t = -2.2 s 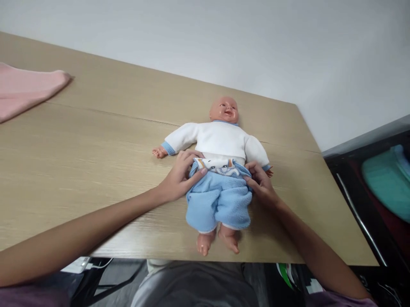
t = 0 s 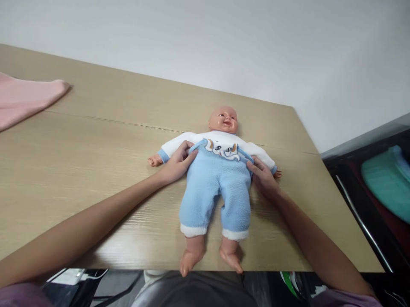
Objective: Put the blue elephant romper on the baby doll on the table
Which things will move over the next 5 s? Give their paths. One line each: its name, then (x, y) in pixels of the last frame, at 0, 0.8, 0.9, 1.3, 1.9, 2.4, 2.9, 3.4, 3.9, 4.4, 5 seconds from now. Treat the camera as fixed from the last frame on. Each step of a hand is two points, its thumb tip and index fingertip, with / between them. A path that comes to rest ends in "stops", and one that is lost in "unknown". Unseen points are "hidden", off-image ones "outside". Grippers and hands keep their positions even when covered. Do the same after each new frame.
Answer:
left hand: (200, 152)/(196, 153) (197, 146)/(198, 144) (198, 147)/(200, 143) (199, 150)/(201, 150) (198, 151)/(194, 154) (198, 152)/(194, 155) (194, 146)/(189, 153) (191, 143)/(188, 149) (191, 144)/(188, 147) (191, 147)/(189, 149) (183, 161)/(186, 156)
right hand: (246, 163)/(243, 165) (250, 160)/(242, 158) (250, 161)/(241, 159) (252, 158)/(241, 157) (245, 162)/(244, 162) (247, 164)/(249, 165) (249, 157)/(249, 159) (249, 156)/(249, 162) (212, 126)/(215, 124) (183, 146)/(176, 143) (200, 137)/(187, 133)

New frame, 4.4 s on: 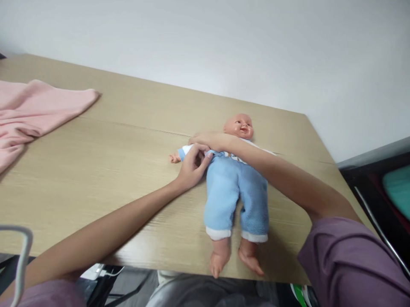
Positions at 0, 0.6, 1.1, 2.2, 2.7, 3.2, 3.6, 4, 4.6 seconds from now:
left hand: (214, 154)/(210, 155) (206, 167)/(207, 162) (200, 142)/(198, 145) (221, 133)/(217, 138) (225, 134)/(221, 138) (223, 139)/(218, 138) (223, 140)/(222, 139) (243, 145)/(235, 142) (257, 149)/(255, 143)
right hand: (200, 151)/(195, 148) (220, 144)/(209, 140) (220, 151)/(226, 153) (236, 135)/(237, 145) (238, 134)/(238, 144) (248, 150)/(246, 144) (271, 164)/(272, 155) (278, 180)/(279, 168) (285, 174)/(295, 162)

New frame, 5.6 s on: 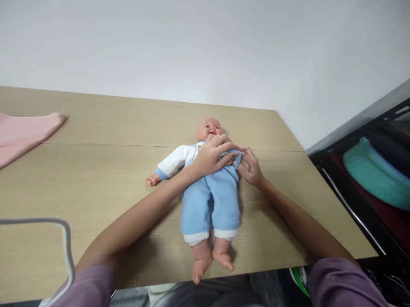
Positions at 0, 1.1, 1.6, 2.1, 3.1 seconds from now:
left hand: (237, 152)/(237, 151) (226, 147)/(224, 148) (221, 145)/(222, 144) (216, 146)/(221, 144) (234, 167)/(234, 166)

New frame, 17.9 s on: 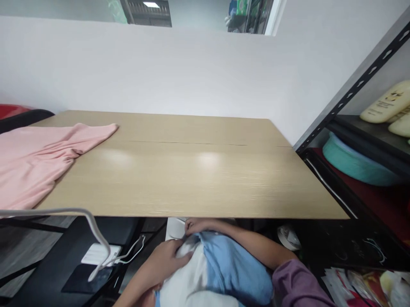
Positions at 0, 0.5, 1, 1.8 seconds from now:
left hand: (195, 252)/(194, 249) (181, 264)/(183, 265) (183, 260)/(182, 262) (182, 254)/(183, 261)
right hand: (183, 237)/(185, 235) (203, 220)/(204, 223) (252, 259)/(249, 253) (248, 262)/(254, 269)

